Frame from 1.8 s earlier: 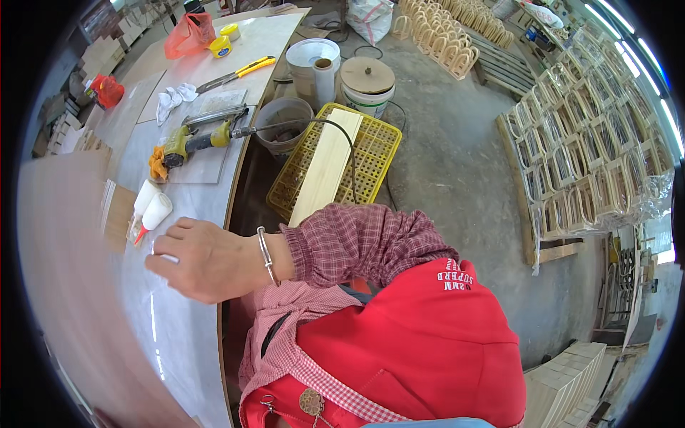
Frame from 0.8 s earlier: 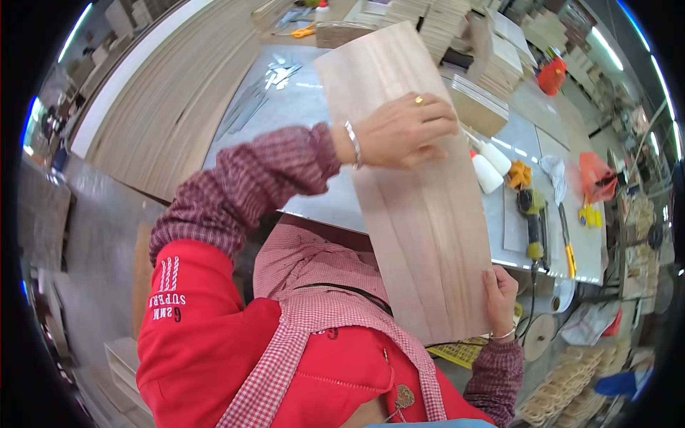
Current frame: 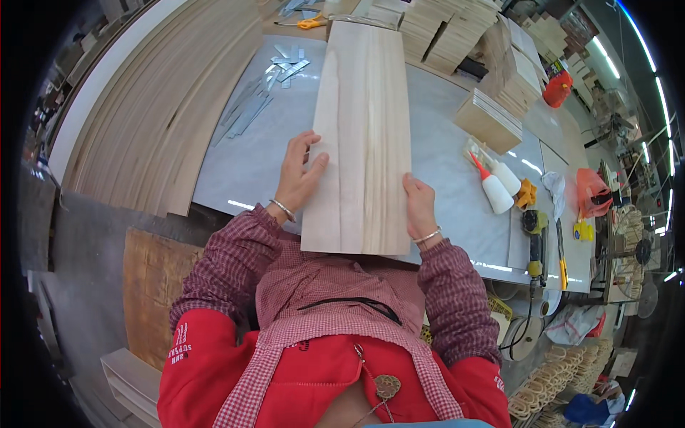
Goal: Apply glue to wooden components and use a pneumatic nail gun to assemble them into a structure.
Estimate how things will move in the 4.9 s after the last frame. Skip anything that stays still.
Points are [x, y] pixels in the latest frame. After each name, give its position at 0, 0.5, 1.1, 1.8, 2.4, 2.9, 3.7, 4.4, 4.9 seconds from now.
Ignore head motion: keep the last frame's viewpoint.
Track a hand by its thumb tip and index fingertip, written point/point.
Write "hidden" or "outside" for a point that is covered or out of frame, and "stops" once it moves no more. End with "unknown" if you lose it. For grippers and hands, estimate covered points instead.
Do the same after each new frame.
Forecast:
long wooden board: [362, 134] [364, 130] [418, 156] [372, 124] [356, 106] [356, 106] [356, 130] [358, 184] [354, 182]
small wooden end panel: [485, 127] [485, 127] [485, 127] [485, 127] [485, 127] [499, 125] [456, 260] [369, 237] [359, 233]
left hand: [325, 158]/[319, 140] [297, 152]/[293, 133] [429, 219]/[438, 205] [418, 132]/[418, 121] [452, 126]/[443, 108] [470, 124]/[466, 103] [312, 175]/[311, 167] [316, 148]/[321, 149] [311, 141]/[316, 138]
right hand: [408, 177]/[399, 189] [382, 184]/[378, 186] [409, 295]/[405, 295] [526, 204]/[526, 195] [510, 155]/[513, 153] [524, 148]/[525, 147] [490, 276]/[489, 272] [419, 240]/[417, 232] [403, 233]/[403, 228]

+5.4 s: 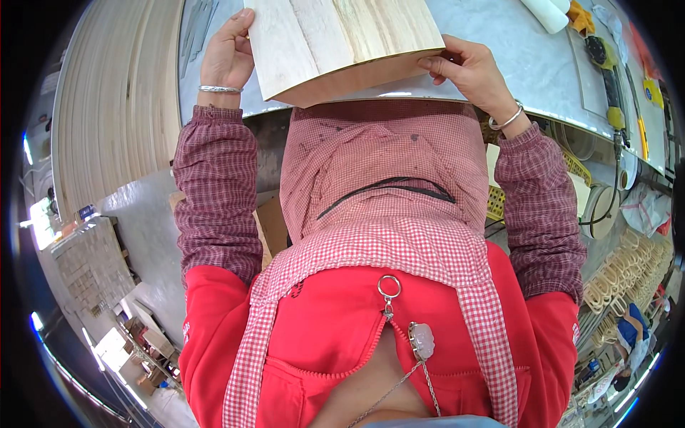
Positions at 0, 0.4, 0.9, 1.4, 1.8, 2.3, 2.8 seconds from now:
long wooden board: [342, 30] [341, 30] [334, 29] [327, 18] [331, 3] outside outside
small wooden end panel: [359, 79] [357, 80] [351, 73] [349, 62] [352, 51] [358, 46] [359, 49]
left hand: [251, 8]/[258, 4] [245, 16]/[250, 12] [249, 57]/[239, 36] [274, 84]/[263, 61] [272, 76]/[261, 54] [276, 68]/[266, 47] [277, 69]/[268, 49]
right hand: [421, 64]/[419, 56] [421, 67]/[418, 58] [436, 46]/[427, 21] [430, 34]/[416, 17] [433, 29]/[427, 12] [448, 29]/[447, 16] [448, 30]/[447, 17]

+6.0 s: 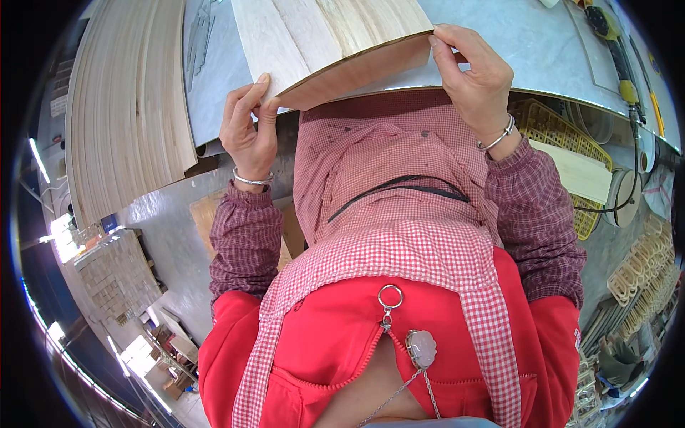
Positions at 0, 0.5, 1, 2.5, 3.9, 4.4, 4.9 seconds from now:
long wooden board: [330, 27] [329, 28] [329, 28] [324, 33] [315, 34] [308, 36] [303, 48]
small wooden end panel: [355, 73] [355, 74] [355, 74] [372, 80] [362, 87] [350, 85] [339, 88]
yellow pneumatic nail gun: [613, 45] [613, 45] [613, 45] [613, 45] [613, 45] [613, 45] [586, 33]
right hand: [437, 44]/[434, 32] [438, 45]/[433, 31] [438, 44]/[433, 29] [432, 55]/[412, 42] [417, 60]/[400, 50] [539, 39]/[545, 21] [585, 50]/[600, 43]

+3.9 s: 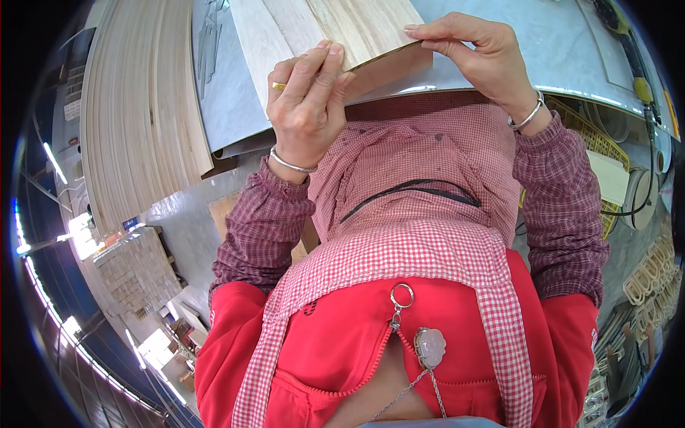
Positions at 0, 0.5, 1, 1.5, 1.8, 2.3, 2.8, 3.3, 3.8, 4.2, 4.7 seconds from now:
long wooden board: [323, 21] [318, 25] [314, 37] [307, 39] [308, 20] [349, 2] [379, 6] [380, 6] [388, 6] [389, 11] [388, 13]
small wooden end panel: [375, 73] [364, 72] [353, 75] [348, 72] [334, 42] [379, 27] [410, 36] [423, 37] [432, 37] [434, 41] [409, 46]
yellow pneumatic nail gun: [625, 43] [625, 43] [600, 20] [609, 22] outside outside outside outside outside [484, 8] [479, 6]
left hand: [344, 74]/[345, 50] [334, 77]/[333, 57] [329, 79]/[325, 56] [328, 76]/[324, 55] [320, 46]/[315, 25] [361, 25]/[357, 12] [392, 31]/[388, 18] [402, 32]/[400, 21] [415, 30]/[415, 20] [417, 36]/[415, 22] [390, 35]/[384, 18]
right hand: [430, 44]/[410, 34] [552, 22]/[556, 5] [599, 35]/[612, 29] [615, 49]/[624, 47] [571, 12]/[576, 19] outside/[480, 1] [507, 25]/[520, 33] [506, 31]/[509, 34] [501, 37]/[504, 40] [502, 47]/[507, 46] [503, 45]/[508, 49]

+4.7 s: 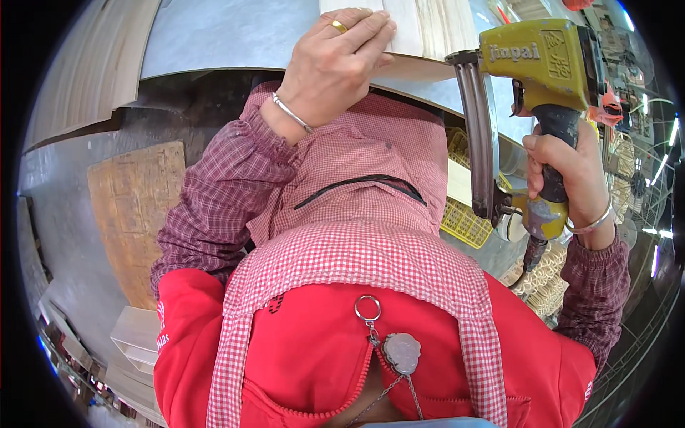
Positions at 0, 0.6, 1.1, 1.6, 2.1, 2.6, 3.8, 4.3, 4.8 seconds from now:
long wooden board: [409, 17] [435, 22] [415, 5] outside outside outside outside outside outside
small wooden end panel: [409, 70] [430, 75] [414, 70] [372, 62] [375, 61] [377, 58] [382, 60] [381, 59] [397, 56]
yellow pneumatic nail gun: [546, 98] [546, 104] [542, 96] [545, 88] [551, 91] [557, 92] [531, 69] [529, 66] [576, 93]
left hand: [390, 43]/[399, 20] [430, 54]/[434, 27] [398, 51]/[408, 27] [333, 45]/[323, 40] [340, 40]/[334, 37] [346, 2]/[342, 12] outside/[366, 7] outside/[362, 6] [356, 7]/outside
right hand: [532, 142]/[528, 142] [532, 148]/[526, 147] [525, 151]/[517, 139] [534, 147]/[535, 137] [539, 148]/[540, 141] [542, 151]/[543, 147] [512, 155]/[515, 145] [509, 151]/[512, 138] [552, 153]/[551, 148]

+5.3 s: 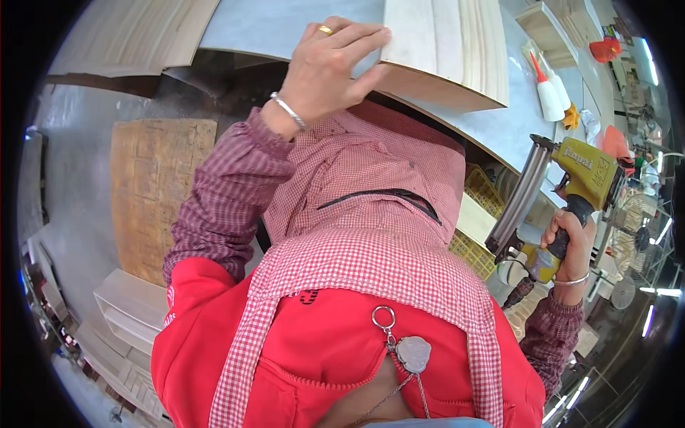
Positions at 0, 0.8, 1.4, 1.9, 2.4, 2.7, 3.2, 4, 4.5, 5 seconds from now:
long wooden board: [444, 37] outside outside outside outside outside outside outside outside outside
small wooden end panel: [433, 89] [270, 50] [270, 85] [270, 85] [270, 85] [274, 70] [254, 39] [290, 91] [268, 95] [280, 103]
yellow pneumatic nail gun: [578, 193] [572, 201] [578, 154] [565, 123] [570, 120] [575, 128] stops
white glue bottle with red nozzle: [549, 98] [549, 98] [549, 98] [549, 98] [549, 98] [549, 98] [549, 98] [549, 98] [549, 98] [532, 44]
left hand: [372, 59]/[387, 35] [391, 25]/[394, 4] [560, 58]/[551, 35] [541, 73]/[534, 58] outside outside unknown
right hand: [561, 213]/[560, 212] [545, 220]/[543, 220] [548, 180]/[574, 169] [543, 145]/[564, 137] [552, 136]/[575, 132] [541, 155]/[561, 145] [505, 169]/[520, 158] [512, 112]/[519, 110] [540, 68]/[545, 76] [531, 57]/[542, 61]

